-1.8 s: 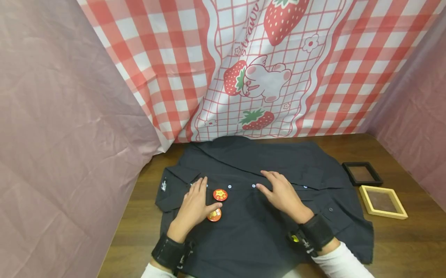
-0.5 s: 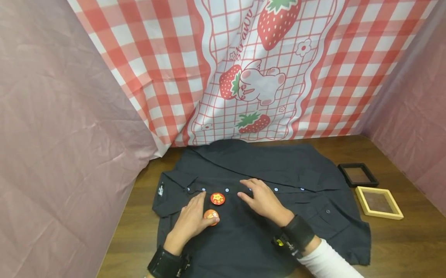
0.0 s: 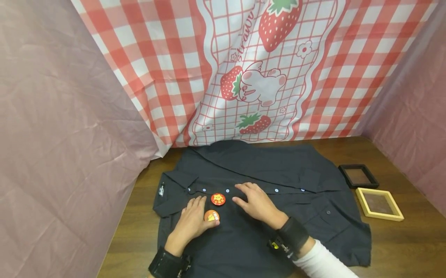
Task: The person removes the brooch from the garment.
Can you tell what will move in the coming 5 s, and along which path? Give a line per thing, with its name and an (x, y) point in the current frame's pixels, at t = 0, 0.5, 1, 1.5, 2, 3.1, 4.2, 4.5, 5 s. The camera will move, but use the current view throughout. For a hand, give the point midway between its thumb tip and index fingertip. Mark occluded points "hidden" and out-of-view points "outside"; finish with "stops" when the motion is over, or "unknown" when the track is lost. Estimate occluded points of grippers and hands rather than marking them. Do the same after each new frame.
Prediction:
right hand: (238, 192) (234, 194) (231, 196) (227, 198) (226, 199) (222, 201) stops

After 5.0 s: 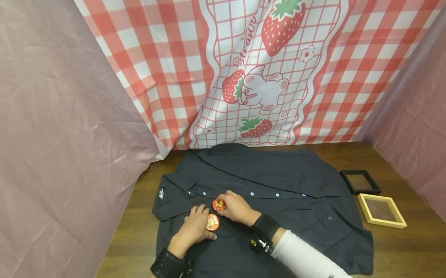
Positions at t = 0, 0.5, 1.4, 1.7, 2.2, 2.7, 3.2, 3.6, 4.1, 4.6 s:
red round brooch with yellow star: (219, 205) (219, 206) (222, 208) (223, 208) stops
left hand: (217, 222) (217, 222) (217, 223) (217, 223) (218, 222) (218, 219) (218, 216) (222, 212) (224, 206) (225, 204)
right hand: (222, 206) (222, 207) (225, 210) (225, 210) (228, 210) (229, 209) (230, 210) (230, 210) (228, 209) (227, 208)

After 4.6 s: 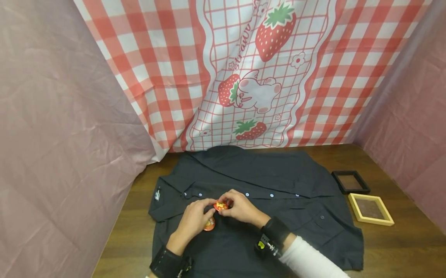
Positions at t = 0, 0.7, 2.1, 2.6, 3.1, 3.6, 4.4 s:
right hand: (223, 208) (225, 203) (226, 197) stops

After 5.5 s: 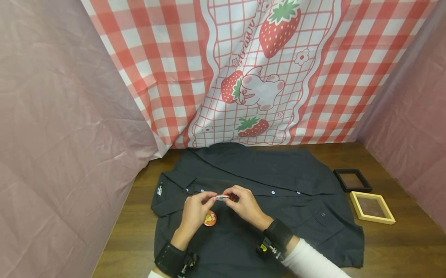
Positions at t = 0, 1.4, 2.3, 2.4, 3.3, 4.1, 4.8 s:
red round brooch with yellow star: (222, 197) (224, 200) (226, 201) (226, 202) (232, 199) (238, 194) (246, 189)
left hand: (221, 195) (224, 199) (225, 198) (225, 198) (223, 201) (223, 204) (222, 207)
right hand: (227, 197) (228, 201) (228, 203) (228, 202) (234, 201) (239, 196) (247, 191)

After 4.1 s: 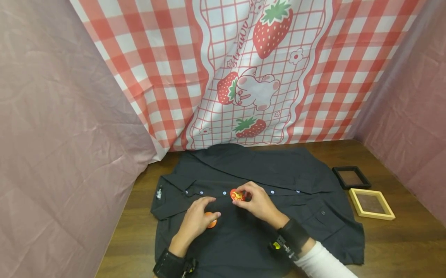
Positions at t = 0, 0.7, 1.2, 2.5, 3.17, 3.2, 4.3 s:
red round brooch with yellow star: (237, 195) (244, 189) (253, 186) (272, 182) (285, 179) (285, 179) (308, 174)
left hand: (222, 205) (221, 208) (222, 210) (222, 214) stops
right hand: (238, 196) (246, 191) (254, 188) (273, 184) (286, 180) (287, 180) (310, 174)

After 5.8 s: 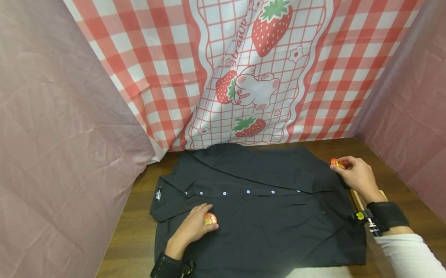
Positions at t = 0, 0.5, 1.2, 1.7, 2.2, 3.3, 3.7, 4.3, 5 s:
red round brooch with yellow star: (337, 164) (341, 162) (345, 163) (347, 166) (348, 170) (349, 174) stops
right hand: (337, 163) (341, 161) (346, 162) (349, 166) (351, 170) (353, 176) (354, 174) (353, 173) (355, 167)

